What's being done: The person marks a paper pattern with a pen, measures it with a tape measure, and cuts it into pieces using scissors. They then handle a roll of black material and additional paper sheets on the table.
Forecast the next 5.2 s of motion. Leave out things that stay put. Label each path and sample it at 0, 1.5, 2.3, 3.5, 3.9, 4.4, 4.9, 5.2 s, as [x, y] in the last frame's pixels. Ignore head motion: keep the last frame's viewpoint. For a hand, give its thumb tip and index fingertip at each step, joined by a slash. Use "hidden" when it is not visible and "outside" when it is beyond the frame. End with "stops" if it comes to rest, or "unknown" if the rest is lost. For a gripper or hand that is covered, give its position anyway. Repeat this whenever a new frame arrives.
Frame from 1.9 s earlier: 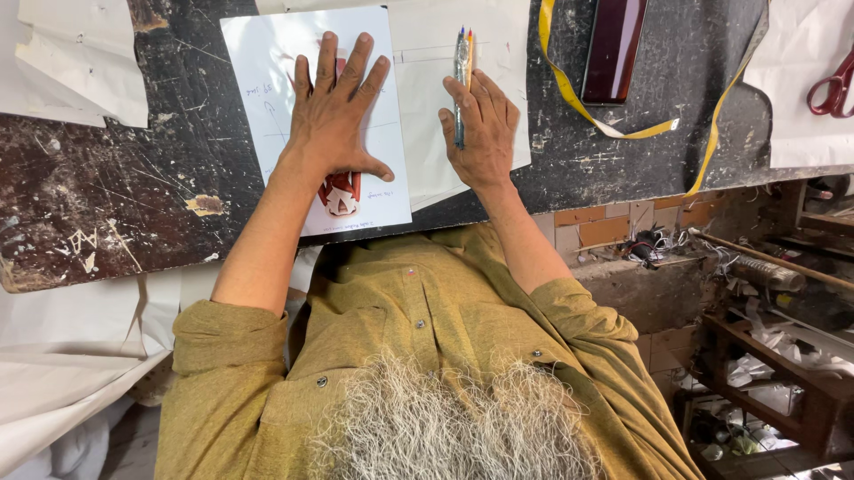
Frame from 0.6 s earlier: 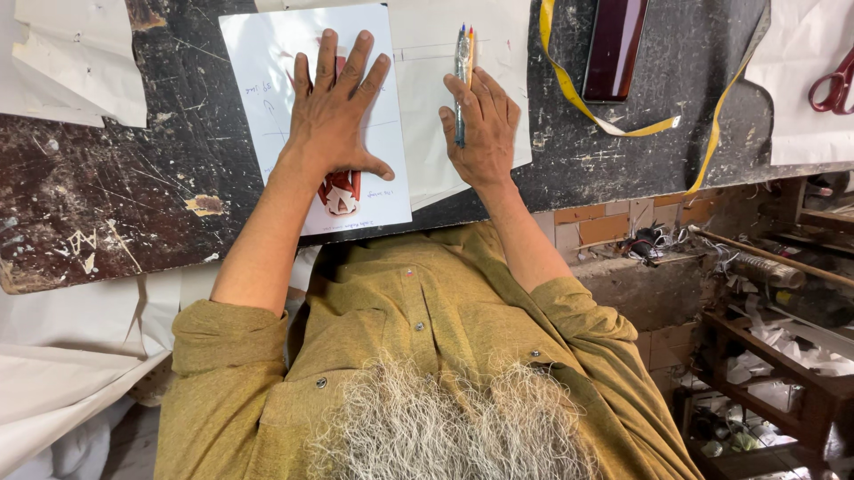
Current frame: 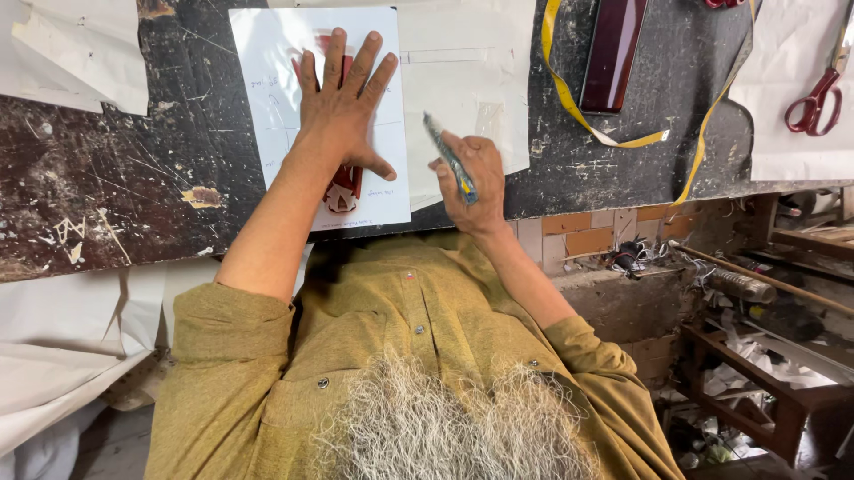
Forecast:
printed sheet with red jacket designs: [323, 117] [192, 166] stops
bundle of pens: [450, 157] [479, 159] [667, 141] [751, 46] stops
yellow tape measure: [598, 135] [598, 135] [598, 135] outside [655, 39] [609, 81] [488, 48] [479, 62]
left hand: [387, 188]/[390, 59] [357, 196]/[359, 178] [715, 474]/[719, 454] [551, 126]/[542, 129] [455, 61]/[452, 55] [430, 80]/[436, 45] [456, 90]/[462, 49] [465, 88]/[469, 50]
right hand: [442, 161]/[448, 129] [470, 174]/[476, 145] [614, 161]/[632, 135] [597, 141]/[601, 153] [537, 69]/[531, 60] [509, 54]/[526, 42] [526, 43]/[529, 49] [516, 50]/[523, 54]

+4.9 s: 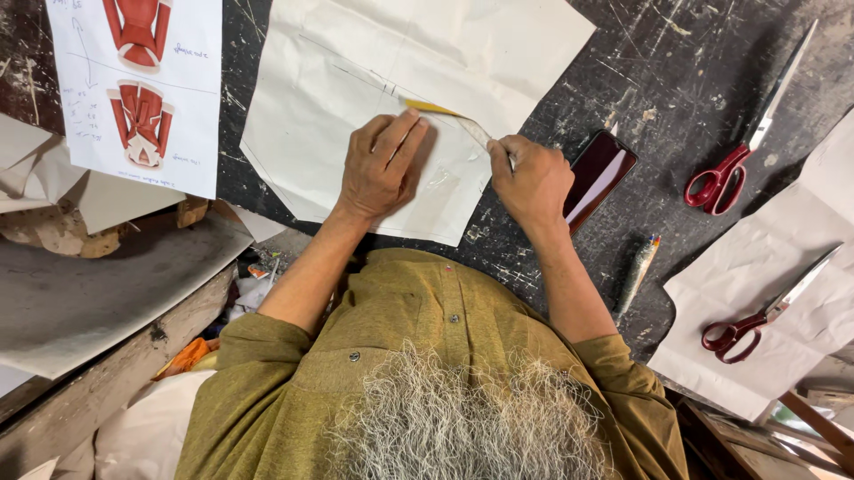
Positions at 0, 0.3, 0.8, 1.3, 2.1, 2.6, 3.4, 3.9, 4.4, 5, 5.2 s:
yellow tape measure: [474, 127] [462, 133] [461, 134] [468, 141] [464, 143] [460, 127] [461, 116] [483, 132] [480, 137] [486, 169] [472, 191]
left hand: [410, 149]/[423, 119] [419, 152]/[435, 122] [424, 156]/[432, 112] [436, 171]/[430, 114] [462, 195]/[473, 138] [462, 187]/[473, 131] [452, 190]/[473, 130] [440, 198]/[469, 128] [439, 197]/[472, 129] [433, 198]/[465, 129] [429, 198]/[458, 128]
right hand: [493, 145]/[497, 151] [482, 145]/[491, 151] [482, 143]/[491, 148] [495, 152]/[510, 158] [500, 149]/[514, 160] [497, 136]/[515, 153] [496, 132]/[513, 146] [494, 134]/[510, 152] [491, 142]/[502, 152] [512, 185]/[522, 180] [556, 223]/[565, 213]

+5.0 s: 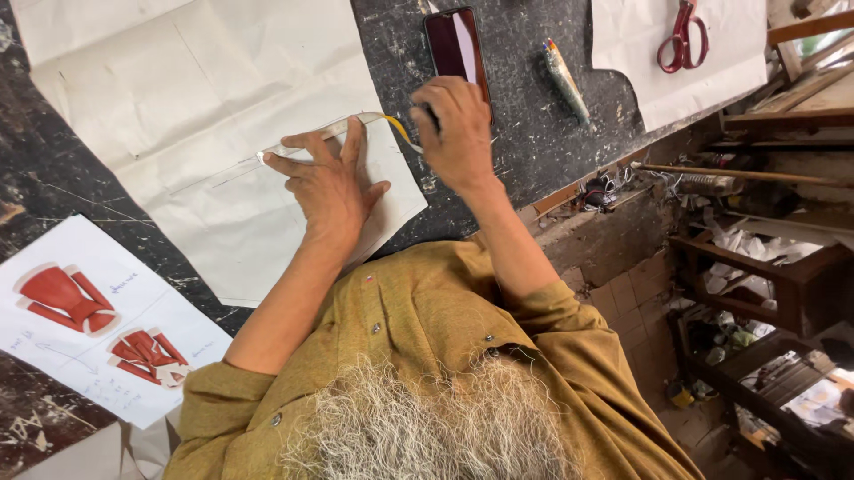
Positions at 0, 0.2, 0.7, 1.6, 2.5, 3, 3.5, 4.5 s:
yellow tape measure: [396, 125] [410, 145] [403, 165] [405, 164] [408, 161] [408, 164] [410, 166] [409, 147]
left hand: [384, 184]/[349, 115] [381, 187]/[345, 120] [374, 200]/[338, 132] [372, 204]/[340, 131] [372, 201]/[341, 126] [372, 204]/[341, 131] [371, 204]/[340, 131] [375, 192]/[341, 119]
right hand: [419, 114]/[421, 103] [478, 104]/[476, 91] [456, 121]/[457, 88] [465, 118]/[472, 89] [463, 118]/[465, 78] [452, 103]/[456, 85] [456, 130]/[456, 66] [419, 134]/[424, 89]

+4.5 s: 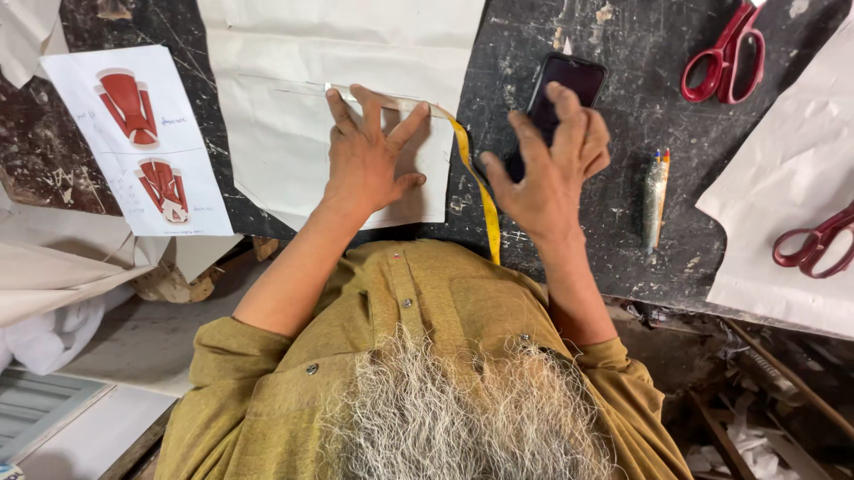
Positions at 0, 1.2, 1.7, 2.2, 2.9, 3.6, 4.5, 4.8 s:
yellow tape measure: [470, 163] [268, 175] [341, 241] outside [395, 377] [218, 286] stops
large white paper pattern: [336, 77] [336, 77] [336, 77] [336, 77] [342, 55] [345, 55] [382, 51] [379, 59]
red-handled scissors: [741, 24] [741, 24] [741, 24] [741, 24] [741, 24] outside [523, 190] [444, 278]
left hand: [418, 180]/[425, 100] [95, 98]/[131, 108] [383, 277]/[383, 270] [273, 178]/[268, 159] [300, 171]/[233, 139] [302, 167]/[249, 140] [299, 169]/[271, 129] [302, 173]/[297, 133]
right hand: [483, 159]/[512, 122] [518, 303]/[533, 294] [377, 259]/[386, 242] outside/[850, 189] [739, 3]/outside [714, 41]/[759, 27] [531, 231]/[528, 221] [442, 306]/[446, 311]

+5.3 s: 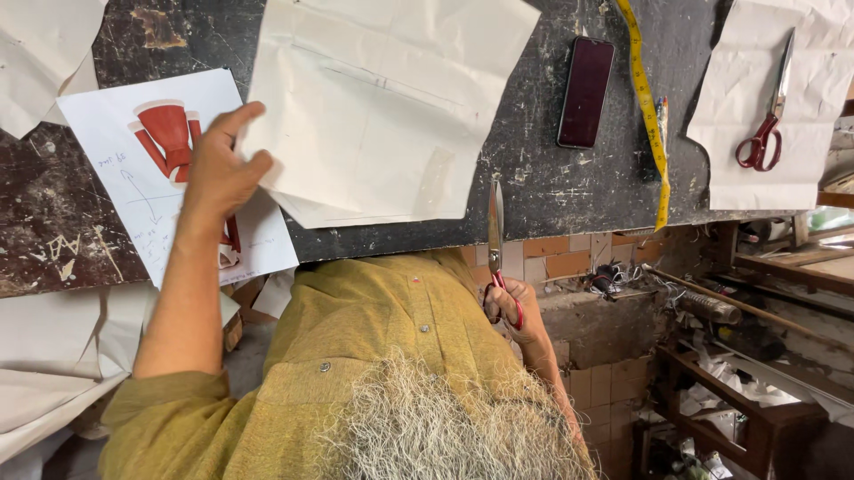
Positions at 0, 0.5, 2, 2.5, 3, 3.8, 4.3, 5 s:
large white paper pattern: [387, 83] hidden [275, 162] stops
red-handled scissors: [496, 267] [484, 236] [463, 238] [461, 238] [458, 213] [456, 167] [454, 144] [449, 112]
right hand: [495, 290]/[489, 301] [495, 255]/[488, 272] [455, 267]/[467, 288] [451, 269]/[464, 291] [447, 241]/[460, 266] [445, 197]/[465, 228] [440, 175]/[460, 205] [438, 145]/[462, 184]

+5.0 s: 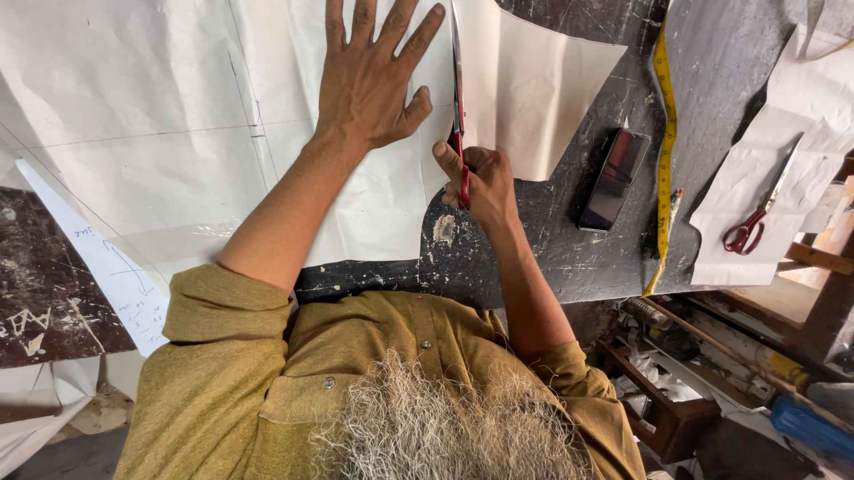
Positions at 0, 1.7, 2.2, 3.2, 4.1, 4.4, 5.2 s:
large white paper pattern: [256, 131] [211, 53] outside [309, 91] [348, 131] [352, 128] [360, 127]
red-handled scissors: [459, 123] [522, 171] [564, 10] hidden [726, 171] [724, 180] [730, 161]
red-handled scissors: [761, 213] [761, 213] [761, 213] [761, 213] [761, 213] [790, 207] [756, 179]
small paper offcut: [534, 87] [534, 87] [510, 46] hidden [725, 112] stops
left hand: [419, 88]/[436, 5] outside [77, 31]/[59, 17] [319, 196]/[265, 165] [333, 218]/[290, 186] [335, 212]/[294, 185] [349, 206]/[299, 163]
right hand: [438, 145]/[455, 184] [481, 190]/[509, 208] [533, 37]/[551, 39] unknown

